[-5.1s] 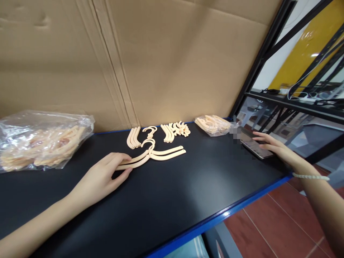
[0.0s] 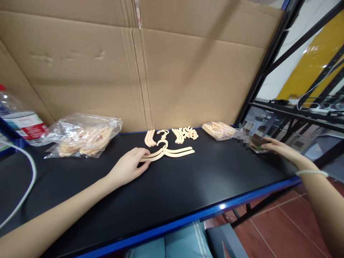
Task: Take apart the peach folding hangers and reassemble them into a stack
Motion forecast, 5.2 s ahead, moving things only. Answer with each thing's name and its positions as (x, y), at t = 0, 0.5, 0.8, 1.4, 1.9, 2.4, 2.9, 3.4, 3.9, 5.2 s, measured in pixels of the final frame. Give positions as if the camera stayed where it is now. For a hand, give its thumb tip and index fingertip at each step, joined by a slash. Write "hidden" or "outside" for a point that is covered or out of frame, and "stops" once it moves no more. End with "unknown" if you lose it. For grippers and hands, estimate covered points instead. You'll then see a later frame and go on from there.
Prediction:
peach hanger arm: (146, 139) (146, 139) (146, 139) (142, 137) (135, 137) (144, 153) (145, 157) (148, 162) (149, 165) (145, 156)
peach hanger hook: (163, 131) (163, 131) (163, 131) (161, 136) (169, 119) (168, 151) (176, 148) (172, 147) (174, 148) (164, 152)
left hand: (149, 161)/(149, 158) (147, 140)/(145, 138) (147, 134)/(144, 131) (142, 137)/(139, 133) (141, 134)/(141, 135) (149, 150)/(147, 152) (148, 158)/(148, 157) (150, 162)/(156, 161) (152, 166)/(156, 165) (163, 163)/(160, 164)

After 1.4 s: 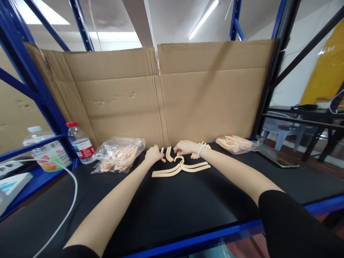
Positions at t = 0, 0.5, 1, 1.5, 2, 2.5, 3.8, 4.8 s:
peach hanger arm: (162, 153) (157, 153) (167, 167) (167, 171) (170, 174) (171, 177) (167, 169) (166, 170)
peach hanger hook: (178, 151) (184, 136) (186, 165) (193, 162) (189, 161) (190, 162) (182, 166) (178, 165)
left hand: (162, 153)/(159, 149) (162, 150)/(162, 151) (171, 164)/(169, 165) (170, 171)/(170, 170) (172, 175)/(177, 174) (174, 178)/(178, 177) (183, 176)/(181, 177) (182, 177)/(180, 176)
right hand: (173, 153)/(175, 152) (186, 140)/(184, 140) (187, 160)/(184, 160) (187, 166)/(188, 166) (185, 168)/(186, 171) (184, 168)/(188, 170) (192, 156)/(189, 157) (190, 161)/(190, 160)

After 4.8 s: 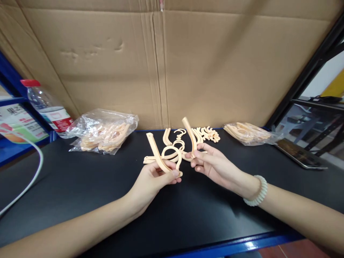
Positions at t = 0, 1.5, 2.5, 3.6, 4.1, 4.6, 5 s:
peach hanger arm: (159, 159) (155, 163) (167, 168) (167, 162) (169, 159) stops
peach hanger hook: (176, 152) (178, 155) (183, 147) (185, 143) stops
peach hanger arm: (192, 138) (189, 154) (199, 165) (200, 158) (202, 156) stops
left hand: (182, 172)/(178, 169) (180, 173)/(177, 172) (155, 167)/(154, 170) (155, 162)/(162, 157) (157, 162)/(162, 158) (158, 161)/(163, 156) (160, 162)/(164, 156)
right hand: (194, 151)/(194, 150) (181, 175)/(182, 171) (207, 167)/(212, 163) (209, 156)/(209, 154) (267, 138)/(265, 136) (332, 157)/(325, 153) (315, 159)/(307, 153)

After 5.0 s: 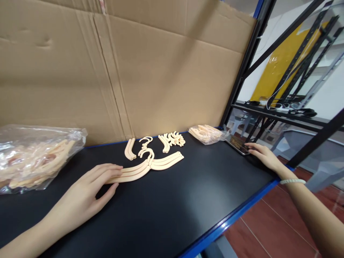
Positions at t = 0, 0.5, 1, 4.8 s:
smartphone: (238, 145) (238, 145) (238, 146) (230, 139)

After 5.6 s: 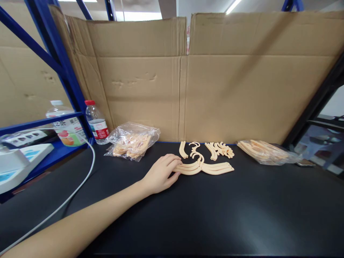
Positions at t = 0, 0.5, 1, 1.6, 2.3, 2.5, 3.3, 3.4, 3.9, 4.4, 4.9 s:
peach hanger arm: (181, 150) (183, 149) (180, 146) (172, 147) (191, 164) (190, 165) (187, 166) stops
peach hanger hook: (196, 143) (196, 143) (196, 143) (210, 157) (208, 161) (213, 155) (210, 154) (210, 155) (208, 157) stops
left hand: (178, 172)/(184, 166) (184, 150)/(184, 146) (182, 147)/(180, 143) (176, 147)/(175, 145) (198, 169)/(190, 166) (198, 172)/(189, 170) (197, 172)/(189, 171) (197, 172)/(189, 170) (197, 172)/(189, 172) stops

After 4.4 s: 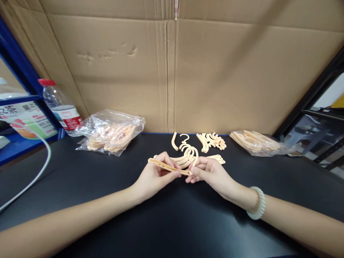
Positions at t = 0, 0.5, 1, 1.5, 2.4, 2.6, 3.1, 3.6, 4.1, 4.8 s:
peach hanger arm: (169, 168) (169, 168) (169, 167) (169, 166) (164, 160) (163, 160) (162, 154) (169, 177) (163, 167) (160, 169)
peach hanger hook: (196, 154) (196, 155) (197, 155) (199, 157) (203, 152) (203, 152) (202, 142) (183, 164) (187, 151) (179, 163)
peach hanger arm: (203, 143) (203, 143) (203, 143) (203, 143) (199, 138) (198, 138) (194, 136) (179, 146) (192, 139) (195, 152)
left hand: (183, 173)/(173, 171) (184, 173)/(174, 172) (183, 173)/(174, 172) (183, 172)/(174, 172) (177, 160)/(167, 164) (177, 161)/(167, 163) (173, 152)/(166, 156) (198, 183)/(193, 177) (189, 171)/(184, 171) (190, 176)/(185, 174)
right hand: (189, 168)/(191, 170) (188, 169)/(191, 171) (187, 169)/(192, 171) (189, 171)/(191, 172) (204, 150)/(198, 149) (199, 149)/(200, 152) (209, 137)/(206, 136) (193, 169)/(189, 172) (203, 151)/(206, 135) (190, 167)/(187, 163)

